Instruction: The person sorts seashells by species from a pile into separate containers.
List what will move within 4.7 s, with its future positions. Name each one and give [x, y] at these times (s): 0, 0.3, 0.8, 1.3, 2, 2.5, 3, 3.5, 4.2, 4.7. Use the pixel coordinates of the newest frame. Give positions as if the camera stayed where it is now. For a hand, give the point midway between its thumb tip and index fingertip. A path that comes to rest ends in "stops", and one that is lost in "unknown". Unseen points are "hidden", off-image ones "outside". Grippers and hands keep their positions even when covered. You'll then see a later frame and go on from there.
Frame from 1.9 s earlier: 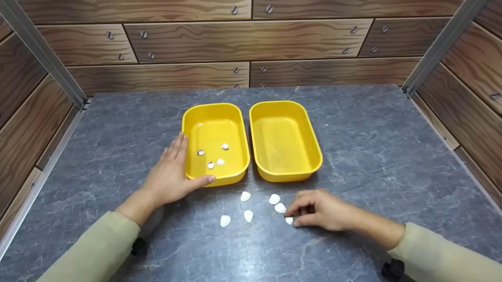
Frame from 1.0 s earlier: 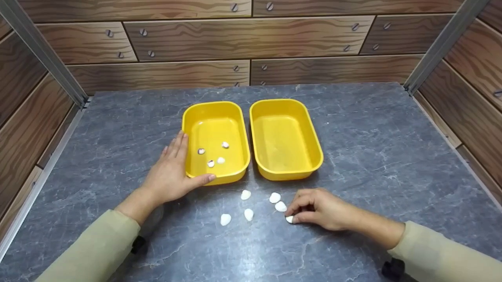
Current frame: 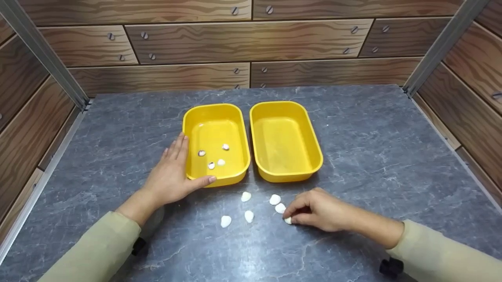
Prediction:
small white seashell: [288, 221] [288, 222] [273, 198] [257, 173] [221, 145] [226, 144] [231, 143] stops
right hand: [292, 221] [293, 223] [284, 213] [260, 178] [225, 148] [226, 142] [245, 147] [276, 178] [292, 203] [290, 208]

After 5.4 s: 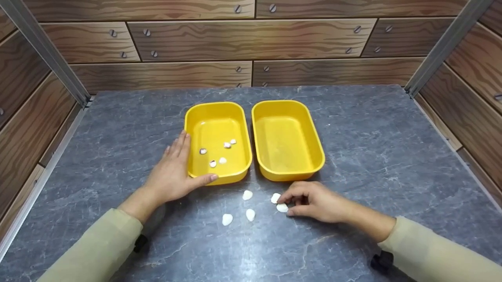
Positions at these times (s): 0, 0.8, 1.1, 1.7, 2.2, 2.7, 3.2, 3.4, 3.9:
large white seashell: [282, 208] [283, 209] [284, 208] [285, 211] [288, 208] [291, 156] [278, 129] [277, 129] [272, 131]
right hand: [288, 210] [289, 211] [290, 212] [292, 214] [294, 211] [297, 163] [286, 135] [284, 135] [280, 137]

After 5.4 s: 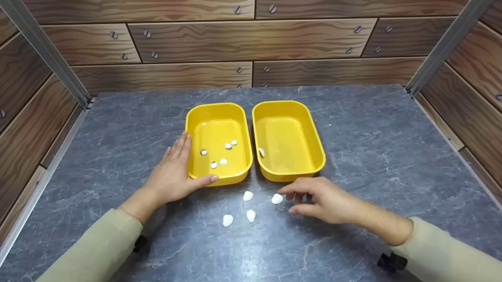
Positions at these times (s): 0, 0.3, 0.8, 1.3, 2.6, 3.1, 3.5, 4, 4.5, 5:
large white seashell: [277, 199] [277, 199] [276, 200] [279, 202] [281, 211] [283, 209] [288, 174] [283, 140] [279, 132] [276, 132]
right hand: [290, 204] [288, 208] [285, 206] [286, 209] [290, 213] [292, 212] [296, 181] [292, 146] [288, 138] [285, 138]

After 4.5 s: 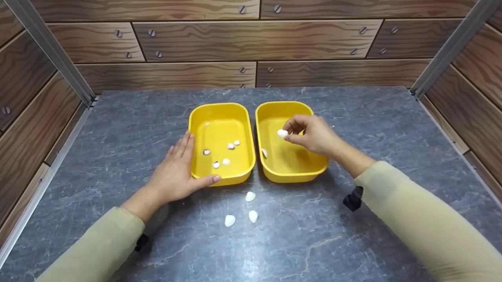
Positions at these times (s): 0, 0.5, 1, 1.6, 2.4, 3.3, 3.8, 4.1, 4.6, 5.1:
large white seashell: [282, 133] [279, 132] [280, 131] [280, 136] [280, 145] stops
right hand: [291, 139] [288, 139] [289, 136] [284, 156] [264, 219] [258, 219] [260, 221] [261, 222] [263, 223] [267, 221]

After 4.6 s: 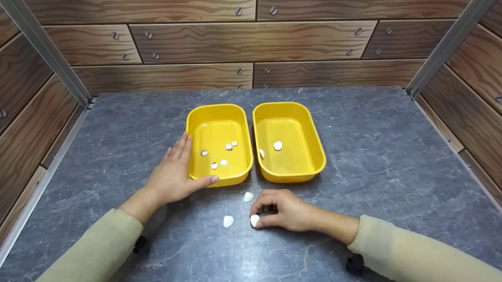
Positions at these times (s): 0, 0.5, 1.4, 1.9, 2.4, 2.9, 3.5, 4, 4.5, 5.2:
large white seashell: [255, 221] [259, 219] [283, 144] [286, 138] [286, 138] [290, 161] stops
right hand: [261, 223] [265, 221] [289, 149] [290, 143] [290, 142] [289, 138] [262, 184] [257, 206] stops

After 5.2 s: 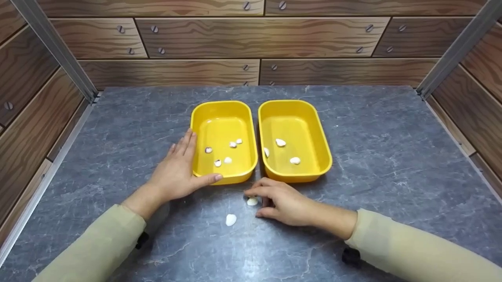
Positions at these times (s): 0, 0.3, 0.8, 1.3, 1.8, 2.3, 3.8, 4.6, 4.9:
large white seashell: [252, 201] [254, 206] [253, 209] [253, 211] [255, 216] [262, 185] [287, 145] [283, 154] [283, 154]
right hand: [257, 207] [258, 208] [260, 212] [259, 213] [263, 218] [270, 190] [294, 150] [293, 150] [288, 151]

